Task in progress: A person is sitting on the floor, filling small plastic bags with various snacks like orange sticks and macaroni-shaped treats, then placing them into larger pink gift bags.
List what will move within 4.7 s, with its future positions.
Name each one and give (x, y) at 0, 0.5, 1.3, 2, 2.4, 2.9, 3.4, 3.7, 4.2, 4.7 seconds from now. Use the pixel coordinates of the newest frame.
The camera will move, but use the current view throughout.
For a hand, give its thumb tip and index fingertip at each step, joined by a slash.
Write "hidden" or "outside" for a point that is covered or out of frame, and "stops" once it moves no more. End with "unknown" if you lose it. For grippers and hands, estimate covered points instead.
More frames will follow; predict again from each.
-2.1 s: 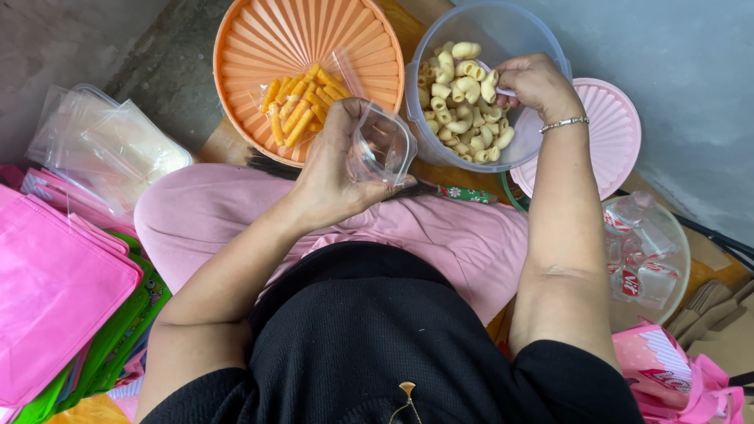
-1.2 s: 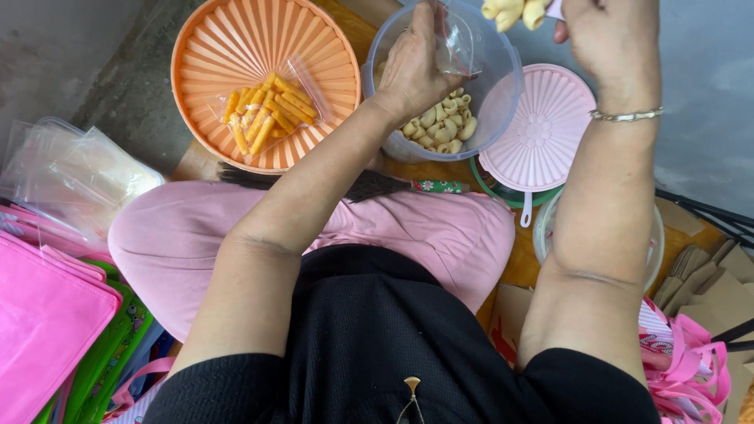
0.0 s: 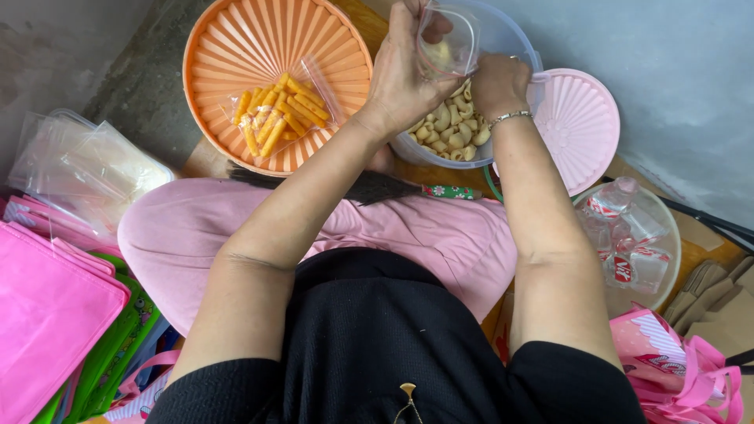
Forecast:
small clear zip bag for macaroni snacks: (445, 45) (426, 55) (416, 66) (445, 48) (475, 44) (470, 58) (467, 80) (467, 102) (475, 96) (487, 72)
lilac plastic rice spoon: (536, 78) (458, 92) (455, 106) (542, 37) (538, 19) (496, 27) (489, 39) (514, 52) (555, 60) (469, 94)
left hand: (475, 68)/(433, 24) (456, 81)/(414, 34) (452, 91)/(405, 45) (466, 70)/(429, 10) (493, 67)/(458, 15) (497, 70)/(461, 21) (491, 96)/(462, 56) (458, 126)/(469, 81) (449, 126)/(458, 86) (427, 93)/(403, 47)
right hand: (489, 82)/(477, 79) (477, 91)/(470, 100) (445, 100)/(440, 101) (570, 44)/(554, 41) (567, 32)/(572, 29) (491, 52)/(503, 31) (512, 65)/(512, 70) (523, 73)/(516, 68) (558, 80)/(546, 73) (505, 113)/(496, 97)

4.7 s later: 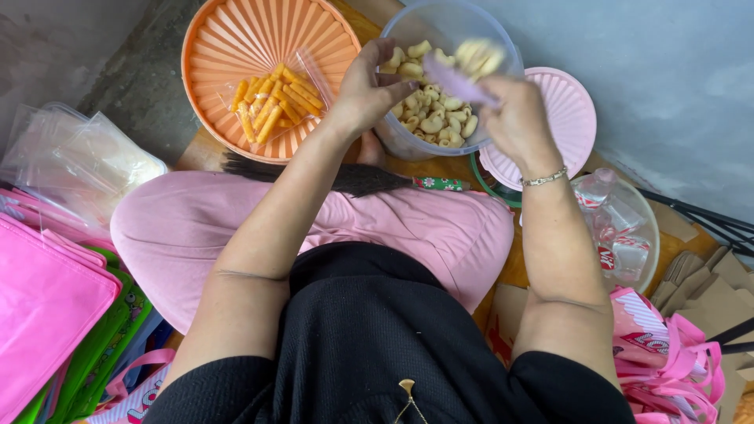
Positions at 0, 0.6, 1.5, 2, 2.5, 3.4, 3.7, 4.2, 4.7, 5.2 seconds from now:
small clear zip bag for macaroni snacks: (474, 61) (429, 143) (373, 114) (370, 119) (364, 114) (367, 106) (382, 94) (438, 87) (450, 79) (450, 73)
lilac plastic rice spoon: (457, 82) (471, 117) (447, 86) (435, 96) (433, 96) (436, 75) (463, 51) (500, 36) (512, 14) (489, 21)
left hand: (418, 82)/(394, 41) (442, 160)/(449, 111) (387, 123)/(389, 93) (385, 126)/(385, 92) (382, 123)/(380, 91) (386, 113)/(378, 82) (402, 109)/(381, 64) (457, 99)/(452, 55) (466, 85)/(475, 47) (466, 70)/(469, 42)
right hand: (492, 100)/(482, 84) (496, 134)/(469, 117) (476, 89)/(464, 86) (459, 96)/(440, 92) (461, 99)/(440, 94) (454, 80)/(446, 74) (484, 59)/(476, 50) (531, 42)/(516, 28) (552, 22)/(549, 9) (473, 45)/(495, 14)

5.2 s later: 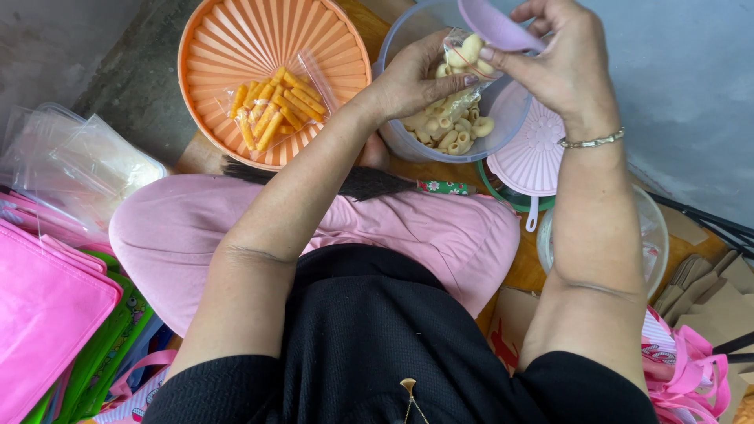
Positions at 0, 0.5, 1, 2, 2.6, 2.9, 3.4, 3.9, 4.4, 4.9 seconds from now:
small clear zip bag for macaroni snacks: (457, 82) (445, 96) (443, 115) (440, 101) (450, 112) (451, 124) (455, 122) (445, 113) (449, 109) (450, 121)
lilac plastic rice spoon: (501, 28) (475, 48) (458, 76) (484, 77) (474, 74) (463, 86) (447, 82) (461, 83) (491, 67) (492, 97)
left hand: (474, 80)/(478, 50) (466, 89)/(469, 61) (457, 101)/(465, 71) (462, 73)/(467, 64) (474, 101)/(468, 78) (471, 111)/(461, 95) (474, 112)/(481, 88) (456, 91)/(469, 80) (459, 98)/(468, 84) (458, 102)/(467, 94)
right hand: (483, 53)/(507, 21) (478, 61)/(477, 42) (472, 99)/(455, 68) (485, 85)/(482, 73) (498, 105)/(517, 106) (488, 113)/(511, 113) (489, 109)/(504, 98) (465, 109)/(465, 84) (473, 89)/(500, 84) (482, 101)/(491, 102)

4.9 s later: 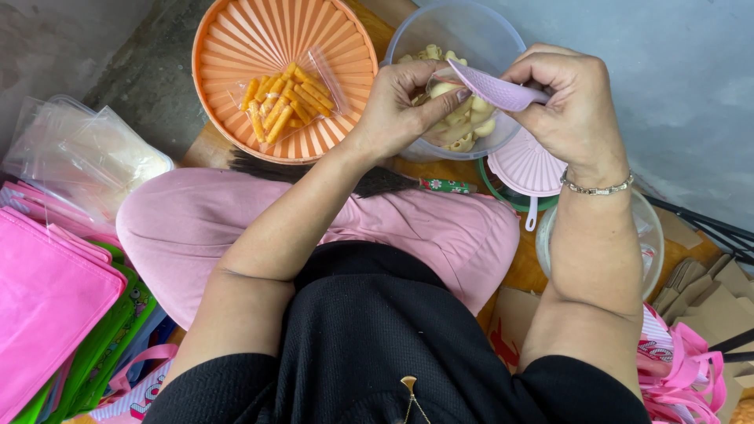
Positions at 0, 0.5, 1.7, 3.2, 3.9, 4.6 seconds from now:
small clear zip bag for macaroni snacks: (457, 112) (453, 149) (452, 204) (421, 207) (420, 220) (425, 200)
lilac plastic rice spoon: (497, 90) (477, 118) (519, 179) (458, 180) (444, 190) (489, 187)
left hand: (466, 92)/(474, 85) (456, 112)/(459, 113) (465, 167)/(455, 170) (431, 174)/(426, 178) (429, 183)/(426, 184) (419, 166)/(414, 172)
right hand: (488, 93)/(497, 94) (483, 119)/(479, 118) (488, 162)/(504, 169) (446, 182)/(461, 180) (445, 182)/(449, 187) (462, 187)/(475, 190)

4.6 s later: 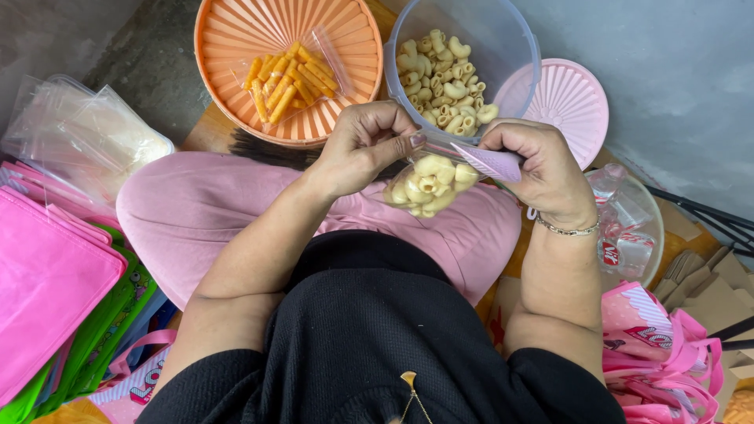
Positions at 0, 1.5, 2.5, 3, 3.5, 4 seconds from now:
small clear zip bag for macaroni snacks: (431, 177) (432, 183) (412, 175) (429, 177) (410, 158) (382, 114)
lilac plastic rice spoon: (495, 164) (439, 145) (458, 179) (523, 167) (487, 148) (481, 117)
left hand: (425, 142)/(421, 148) (440, 193)/(445, 161) (417, 134)/(413, 150) (420, 137)/(417, 154) (385, 117)/(381, 126) (322, 87)/(309, 47)
right hand: (468, 164)/(481, 168) (430, 149)/(437, 139) (457, 170)/(469, 166) (477, 161)/(490, 178) (466, 166)/(454, 143) (432, 134)/(432, 132)

